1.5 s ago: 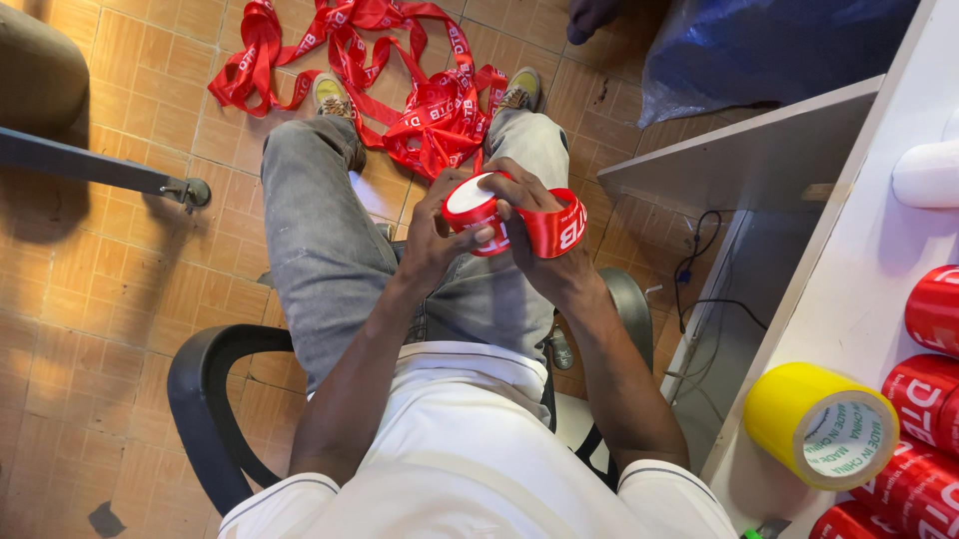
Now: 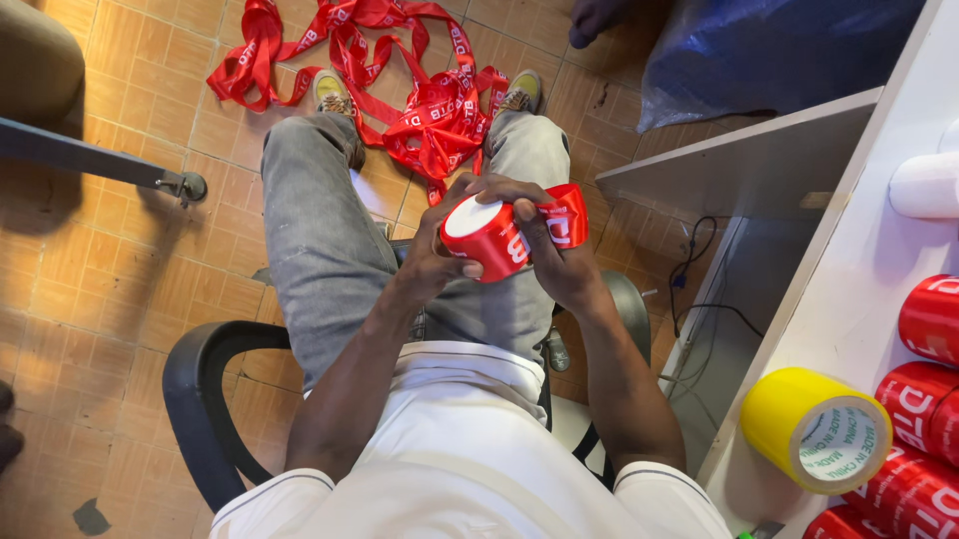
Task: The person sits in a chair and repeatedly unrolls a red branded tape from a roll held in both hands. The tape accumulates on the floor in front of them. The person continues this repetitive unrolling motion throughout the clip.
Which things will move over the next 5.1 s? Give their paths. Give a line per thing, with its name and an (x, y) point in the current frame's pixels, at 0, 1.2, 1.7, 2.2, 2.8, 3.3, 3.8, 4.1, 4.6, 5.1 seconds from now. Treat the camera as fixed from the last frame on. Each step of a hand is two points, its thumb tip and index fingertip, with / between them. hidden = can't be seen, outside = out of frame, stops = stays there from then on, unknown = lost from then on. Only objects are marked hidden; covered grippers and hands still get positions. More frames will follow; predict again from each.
red branded ribbon roll with white core: (485, 237) (485, 237) (460, 230) (402, 247) (387, 254) (368, 270) (365, 268) (366, 270) (366, 273) (359, 272)
left hand: (488, 280)/(505, 204) (491, 271)/(500, 200) (479, 262)/(476, 204) (401, 277)/(423, 221) (392, 279)/(414, 222) (389, 297)/(390, 232) (393, 272)/(395, 232) (383, 275)/(381, 226) (382, 296)/(385, 230) (373, 290)/(381, 238)
right hand: (514, 197)/(475, 187) (515, 202)/(477, 194) (481, 217)/(458, 198) (420, 210)/(399, 205) (396, 221)/(383, 211) (392, 245)/(370, 232) (369, 246)/(352, 226) (383, 247)/(351, 231) (389, 242)/(364, 226) (384, 253)/(362, 230)

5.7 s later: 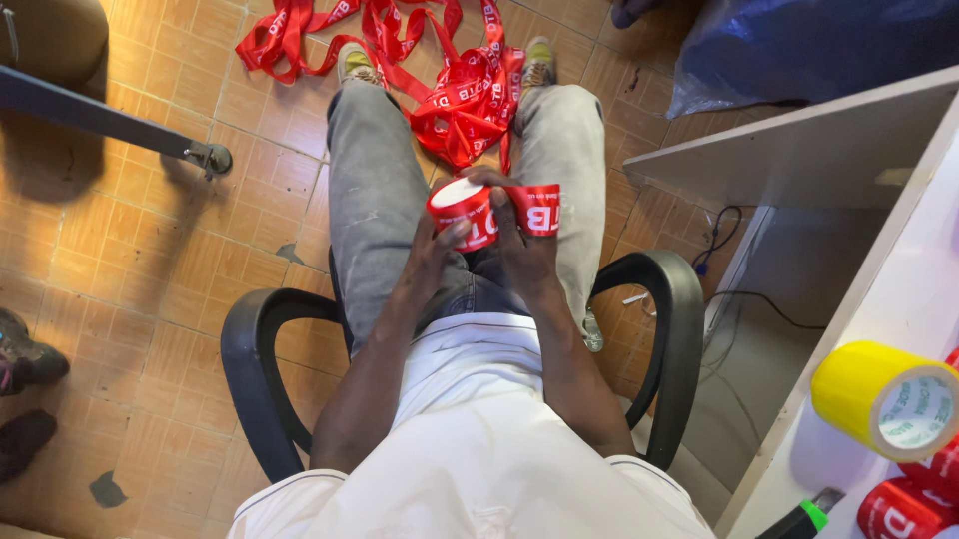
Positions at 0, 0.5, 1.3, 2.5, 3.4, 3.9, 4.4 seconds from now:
red branded ribbon roll with white core: (463, 214) (451, 222) (454, 238) (464, 246) (472, 237) (465, 249) (463, 239)
left hand: (485, 213)/(472, 184) (441, 220)/(445, 189) (445, 259)/(466, 204) (472, 273)/(480, 214) (456, 255)/(480, 211) (461, 276)/(475, 221) (469, 262)/(472, 221)
right hand: (495, 191)/(472, 176) (481, 189)/(457, 174) (482, 198)/(448, 182) (500, 218)/(461, 205) (504, 205)/(471, 197) (483, 210)/(448, 202) (488, 208)/(462, 194)

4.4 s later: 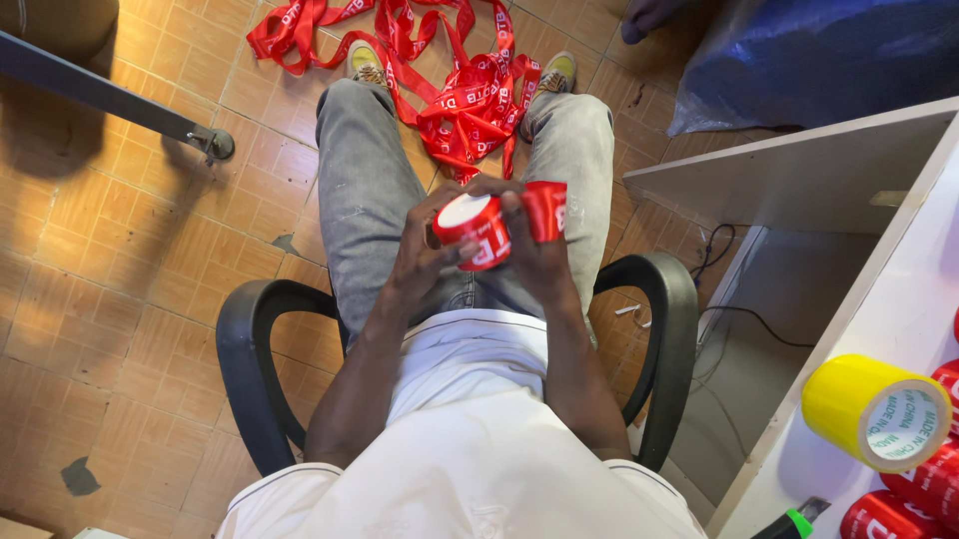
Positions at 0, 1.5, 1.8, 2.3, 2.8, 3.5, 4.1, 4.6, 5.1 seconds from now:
left hand: (478, 251)/(481, 213) (480, 247)/(491, 202) (488, 237)/(479, 199) (488, 237)/(487, 197) (485, 240)/(499, 201) (488, 233)/(479, 191) (490, 241)/(477, 191) (486, 249)/(496, 186) (485, 278)/(488, 196)

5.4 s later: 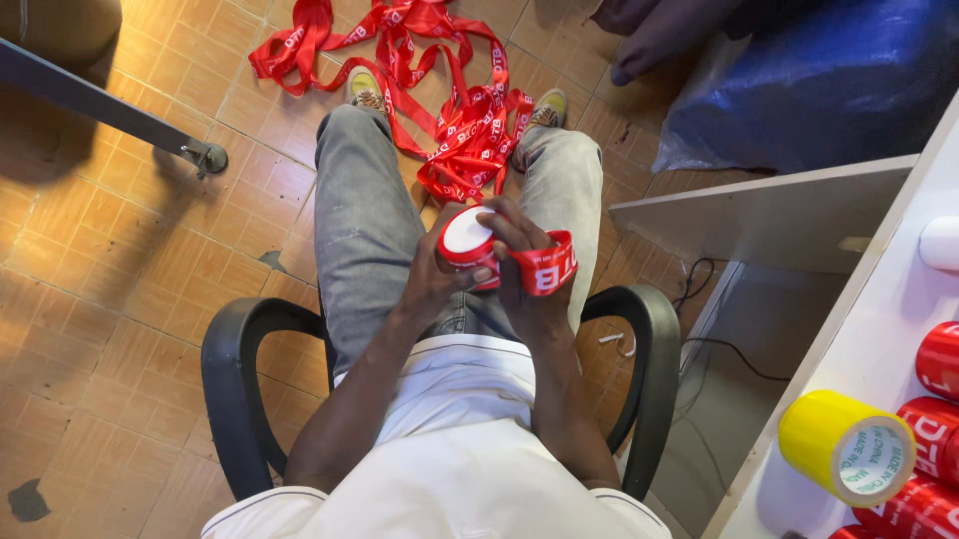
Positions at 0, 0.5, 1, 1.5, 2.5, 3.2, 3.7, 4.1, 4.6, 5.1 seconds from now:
red branded ribbon roll with white core: (472, 244) (482, 259) (476, 269) (476, 261) (484, 251) (484, 242) (469, 243) (472, 253) (463, 250) (474, 235)
left hand: (497, 276)/(488, 215) (487, 293)/(501, 238) (470, 312)/(488, 240) (477, 297)/(486, 236) (481, 268)/(493, 225) (505, 267)/(500, 213) (498, 266)/(480, 215) (492, 278)/(482, 214) (488, 283)/(483, 213) (495, 261)/(483, 219)
right hand: (498, 245)/(477, 215) (523, 233)/(483, 216) (519, 246)/(471, 232) (514, 231)/(478, 212) (529, 233)/(496, 218) (524, 217)/(495, 203) (501, 250)/(469, 216) (505, 227)/(474, 206) (503, 242)/(471, 216) (499, 230)/(480, 203)

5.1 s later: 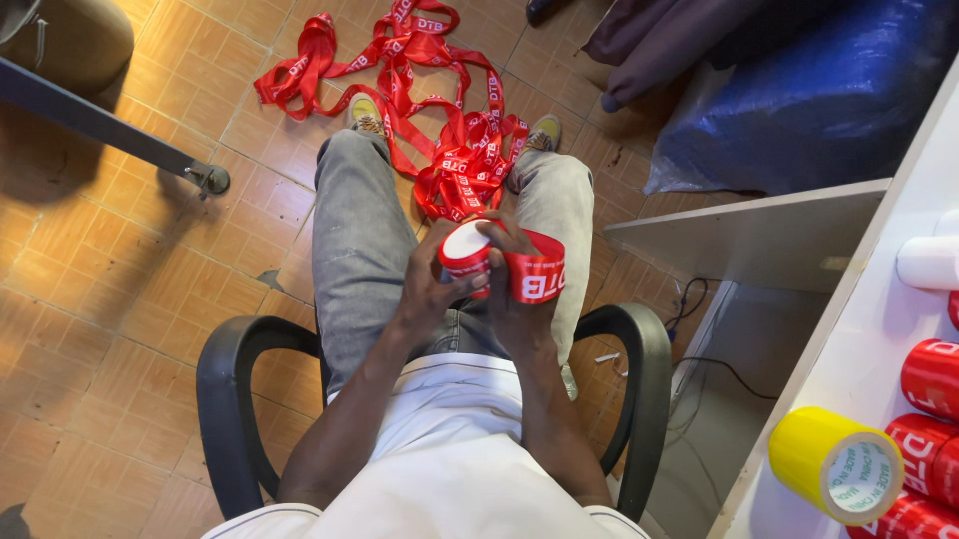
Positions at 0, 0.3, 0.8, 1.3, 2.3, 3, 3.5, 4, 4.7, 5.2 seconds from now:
red branded ribbon roll with white core: (469, 256) (471, 274) (466, 275) (469, 259) (473, 267) (481, 265) (475, 271) (471, 265) (475, 258) (472, 277)
left hand: (489, 281)/(478, 241) (478, 300)/(481, 253) (484, 305)/(481, 248) (481, 279)/(473, 240) (474, 270)/(492, 255) (478, 286)/(489, 244) (489, 300)/(494, 235) (501, 295)/(477, 239) (494, 284)/(483, 235) (475, 307)/(480, 244)
right hand: (493, 251)/(474, 225) (502, 247)/(469, 235) (503, 249)/(471, 242) (500, 249)/(478, 231) (517, 241)/(477, 235) (522, 243)/(489, 233) (513, 241)/(481, 225) (513, 249)/(481, 233) (506, 242)/(487, 217) (497, 241)/(471, 222)

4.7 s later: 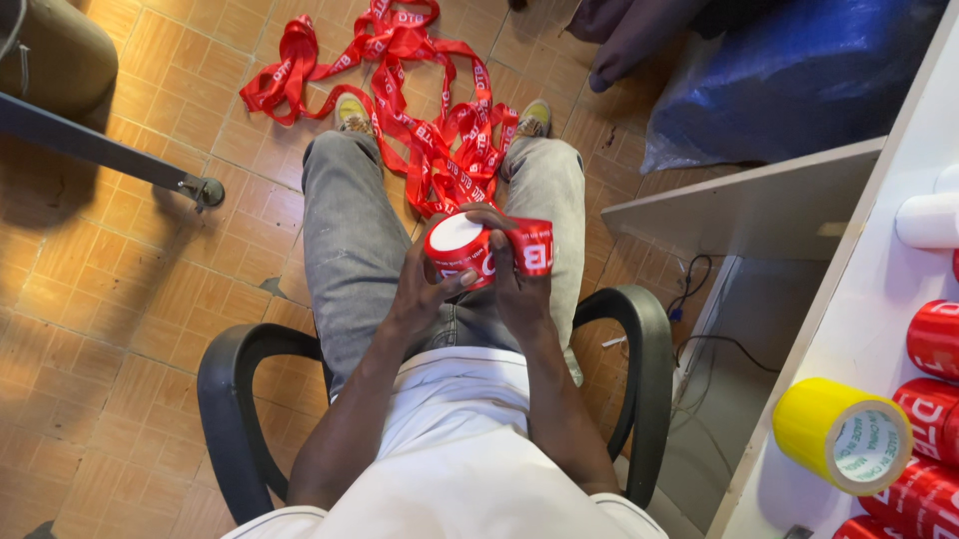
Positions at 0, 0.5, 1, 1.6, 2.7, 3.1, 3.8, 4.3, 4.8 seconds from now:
left hand: (480, 275)/(468, 226) (461, 300)/(464, 236) (463, 295)/(465, 242) (477, 295)/(470, 233) (472, 289)/(467, 239) (475, 280)/(465, 231) (502, 282)/(473, 230) (476, 278)/(457, 235) (480, 288)/(473, 236)
right hand: (488, 232)/(468, 208) (479, 231)/(451, 214) (486, 238)/(457, 224) (490, 240)/(456, 228) (500, 241)/(467, 233) (502, 240)/(476, 221) (493, 263)/(481, 221) (480, 256)/(452, 230) (496, 240)/(463, 223)

